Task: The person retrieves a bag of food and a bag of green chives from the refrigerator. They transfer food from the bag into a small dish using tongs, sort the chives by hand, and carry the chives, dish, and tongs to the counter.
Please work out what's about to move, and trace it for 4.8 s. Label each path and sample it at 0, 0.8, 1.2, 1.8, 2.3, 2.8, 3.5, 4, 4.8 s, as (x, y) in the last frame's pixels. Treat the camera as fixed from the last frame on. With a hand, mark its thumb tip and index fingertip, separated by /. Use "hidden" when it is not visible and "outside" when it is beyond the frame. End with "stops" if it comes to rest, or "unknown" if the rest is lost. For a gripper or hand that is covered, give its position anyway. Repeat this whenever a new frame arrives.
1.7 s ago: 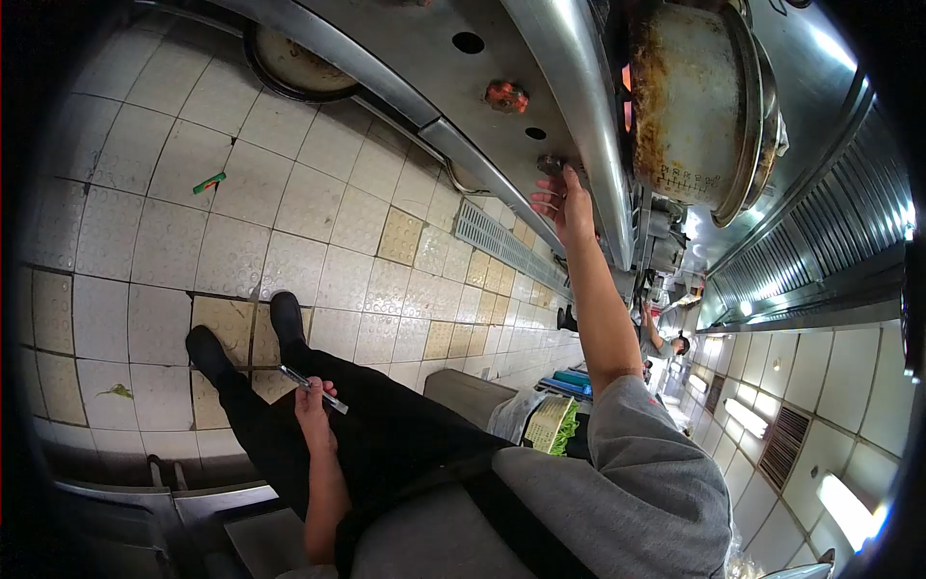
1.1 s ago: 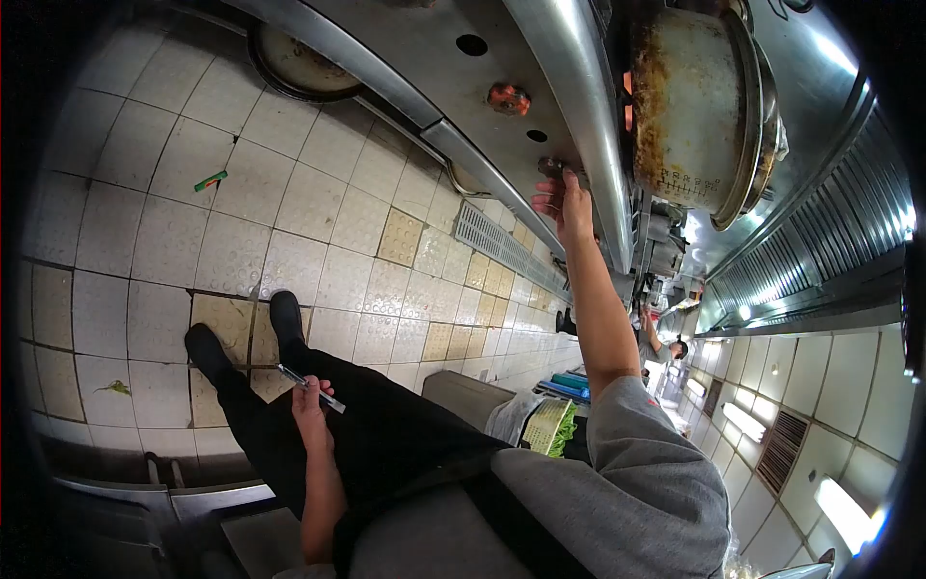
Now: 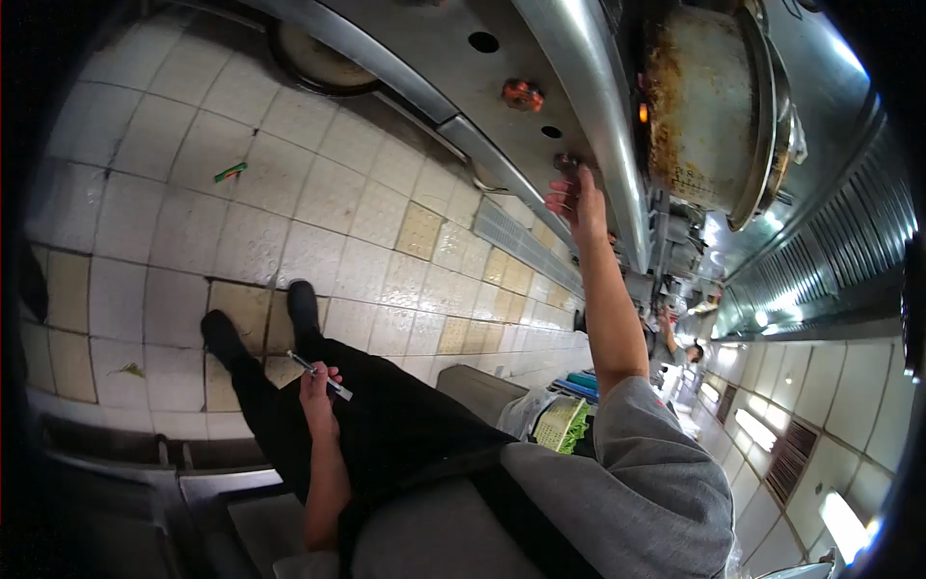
metal tongs: (320, 376) (305, 463) (308, 453) (432, 426) (634, 155) outside hidden hidden hidden
dark metal stove knob: (566, 162) (583, 168) stops
left hand: (321, 368)/(324, 367) (343, 518)/(285, 480) outside (382, 467)/(365, 462) (422, 217)/(395, 211) (185, 156)/(172, 161) unknown
right hand: (584, 168)/(560, 179) (382, 465)/(322, 434) (351, 460)/(300, 414) (465, 416)/(432, 387) (652, 188)/(628, 160) (680, 29)/outside unknown

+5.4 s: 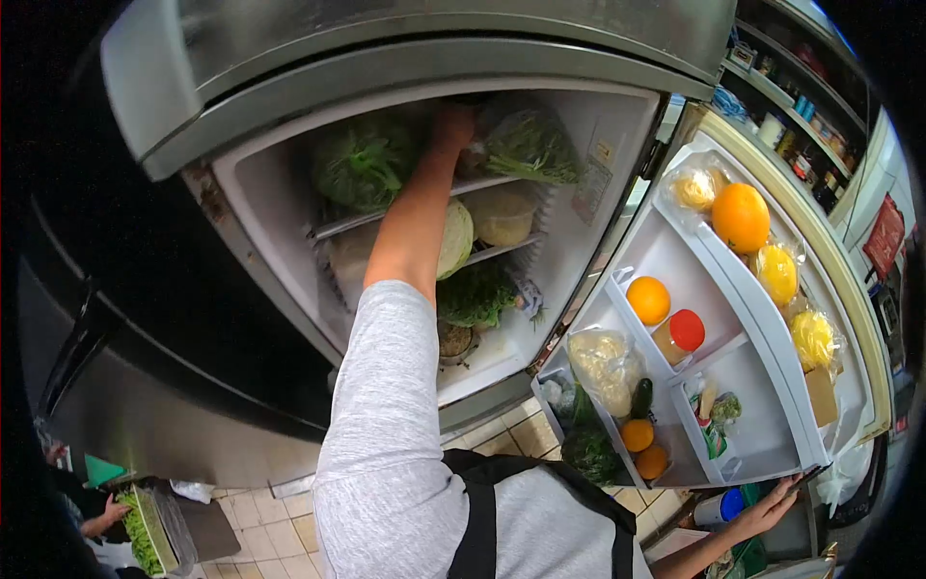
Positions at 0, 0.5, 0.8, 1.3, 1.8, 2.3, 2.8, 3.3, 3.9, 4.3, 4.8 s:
metal tongs: hidden hidden (574, 219) (561, 175) (602, 538) outside hidden outside hidden hidden hidden
small clear plastic bag of food: hidden hidden (470, 109) (476, 256) (562, 509) outside outside outside hidden hidden hidden
left hand: (468, 120)/(470, 109) (477, 108)/(469, 98) (457, 76)/(449, 68) (450, 235)/(453, 214) (557, 492)/(566, 490) outside outside unknown
right hand: (787, 488)/(799, 479) (703, 450)/(716, 430) (577, 223)/(561, 226) (546, 191)/(547, 193) (595, 551)/(605, 541) outside outside outside outside unknown

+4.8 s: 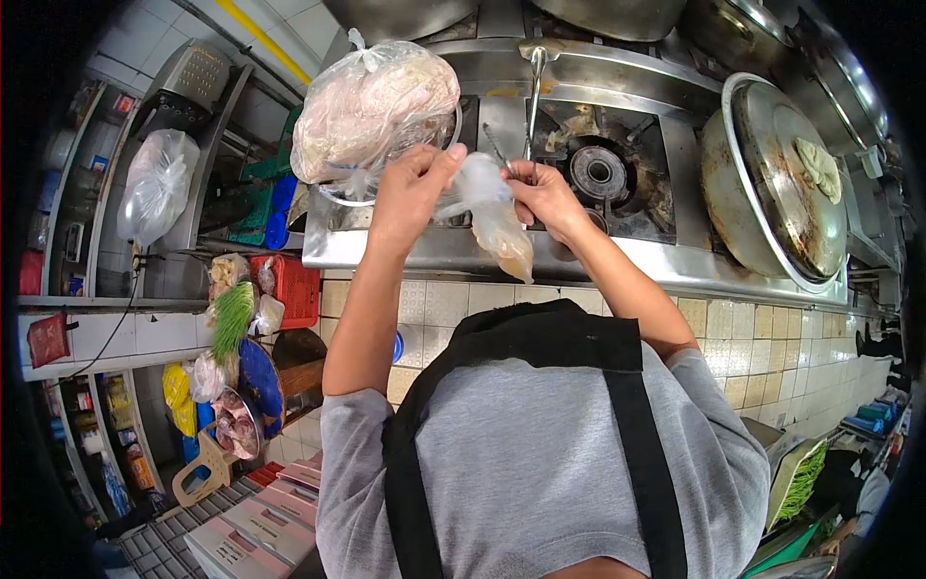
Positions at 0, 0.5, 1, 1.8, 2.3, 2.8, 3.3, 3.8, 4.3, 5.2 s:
metal tongs: (509, 156) (521, 190) (528, 159) (514, 75) (502, 103) (479, 197) (496, 194) (500, 160) (486, 176) (518, 153)
small clear plastic bag of food: (495, 217) (485, 238) (489, 240) (489, 198) (476, 203) (459, 230) (458, 230) (468, 232) (483, 228) (484, 222)
left hand: (460, 154)/(455, 178) (462, 195)/(470, 207) (448, 224)/(432, 217) (422, 119)/(426, 127) (477, 221)/(477, 191) (435, 206)/(440, 194) (412, 187)/(415, 177) (462, 231)/(459, 227) (451, 224)/(454, 219) (447, 199)/(466, 198)
right hand: (501, 185)/(499, 183) (507, 233)/(513, 182) (524, 195)/(518, 187) (500, 120)/(512, 118) (494, 141)/(505, 129) (471, 233)/(477, 211) (485, 221)/(493, 201) (489, 194)/(494, 190) (505, 210)/(502, 176) (505, 171)/(500, 178)

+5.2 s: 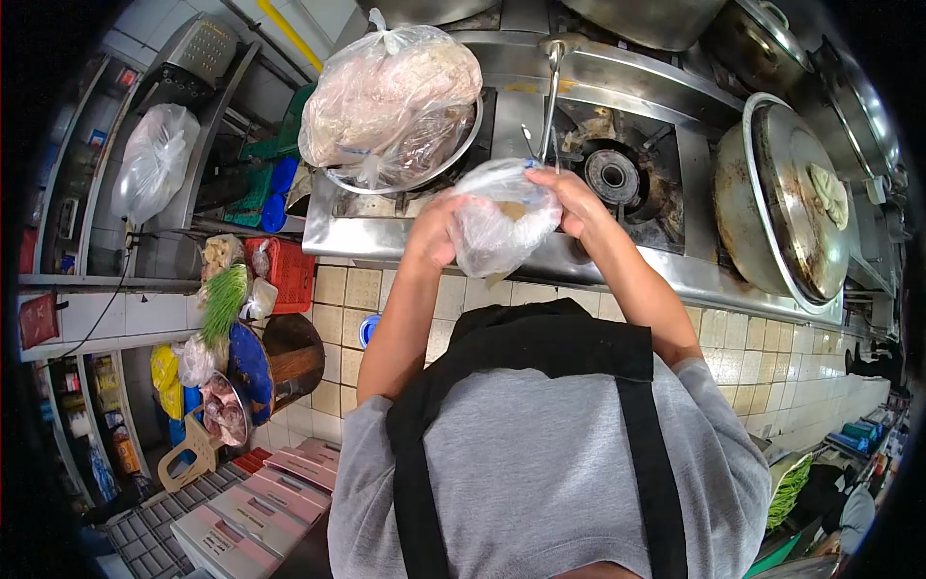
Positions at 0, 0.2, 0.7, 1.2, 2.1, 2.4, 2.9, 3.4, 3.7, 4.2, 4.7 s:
metal tongs: (543, 152) (548, 133) (576, 136) (563, 199) (526, 201) (505, 201) (528, 201) (626, 223) (610, 229) (527, 207) (519, 204)
small clear plastic bag of food: (502, 220) (506, 206) (518, 208) (520, 212) (515, 211) (513, 213) (515, 210) (524, 212) (525, 212) (513, 212) (512, 214)
left hand: (465, 193)/(484, 194) (462, 190)/(478, 181) (492, 206)/(505, 200) (486, 192)/(503, 159) (491, 212)/(497, 174) (487, 215)/(492, 180) (486, 211)/(489, 175) (493, 215)/(498, 173) (504, 220)/(498, 172) (488, 228)/(493, 170) (488, 233)/(486, 178)
right hand: (527, 169)/(521, 176) (530, 154)/(526, 158) (563, 158)/(573, 149) (571, 219)/(571, 200) (544, 211)/(545, 197) (514, 209)/(521, 205) (549, 207)/(539, 199) (648, 230)/(640, 221) (631, 235)/(631, 235) (544, 214)/(545, 206) (536, 210)/(532, 209)

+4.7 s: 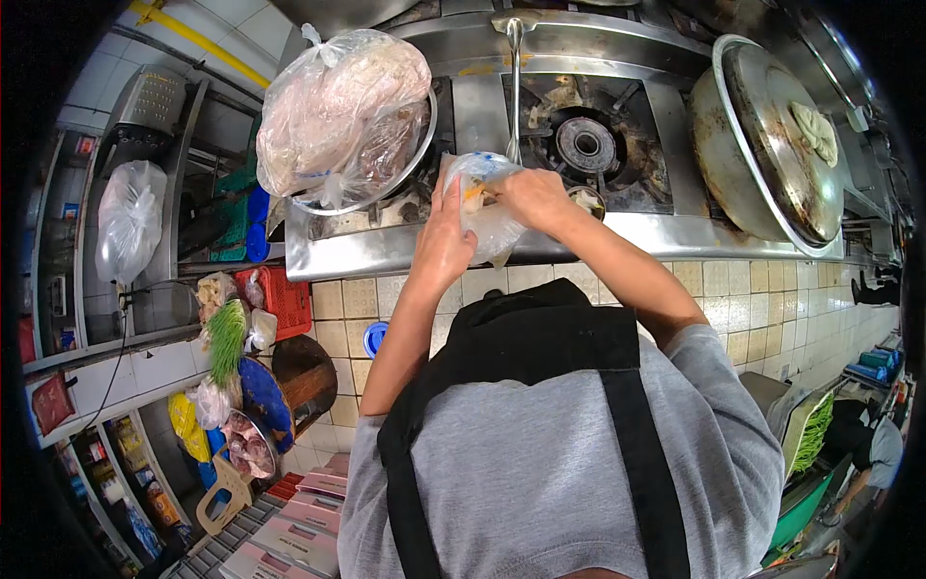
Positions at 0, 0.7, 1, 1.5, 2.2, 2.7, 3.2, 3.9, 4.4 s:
metal tongs: (492, 194) (599, 195) (592, 206) (481, 190) (478, 192) (477, 193) (588, 184) (517, 185) hidden
small clear plastic bag of food: (485, 207) (494, 205) (495, 204) (479, 204) (463, 220) (472, 210) (489, 202) stops
left hand: (465, 232)/(451, 175) (475, 220)/(456, 166) (473, 222)/(460, 167) (450, 213)/(448, 161) (450, 220)/(439, 177) (445, 223)/(432, 177) (458, 216)/(447, 166) (459, 213)/(448, 162) (463, 209)/(458, 162)
right hand: (510, 197)/(507, 197) (617, 191)/(612, 184) (613, 203)/(614, 206) (492, 197)/(492, 189) (469, 189)/(469, 181) (495, 187)/(500, 189) (609, 187)/(606, 178) (548, 192)/(537, 175) (487, 177)/(492, 169)

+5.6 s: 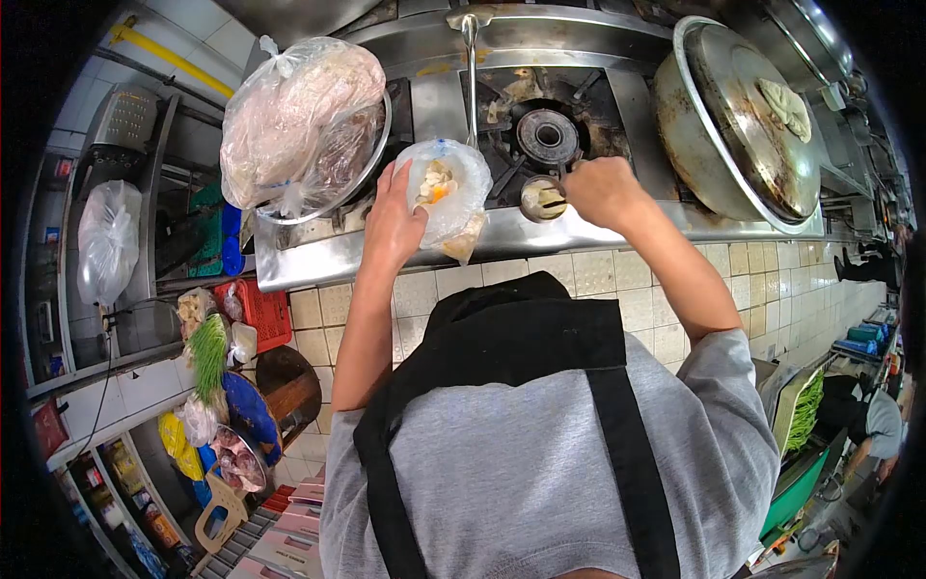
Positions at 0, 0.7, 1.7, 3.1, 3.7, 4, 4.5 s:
metal tongs: (556, 195) (445, 197) (555, 195) (451, 180) (440, 175) (437, 171) (535, 175)
left hand: (417, 208)/(405, 160) (428, 218)/(408, 161) (431, 216)/(413, 159) (391, 219)/(393, 191) (414, 213)/(401, 172) (405, 207)/(391, 167) (409, 206)/(398, 162)
right hand: (582, 192)/(585, 195) (466, 192)/(470, 190) (574, 189)/(567, 185) (477, 181)/(481, 174) (447, 182)/(450, 172) (456, 175)/(450, 169) (563, 176)/(551, 165)

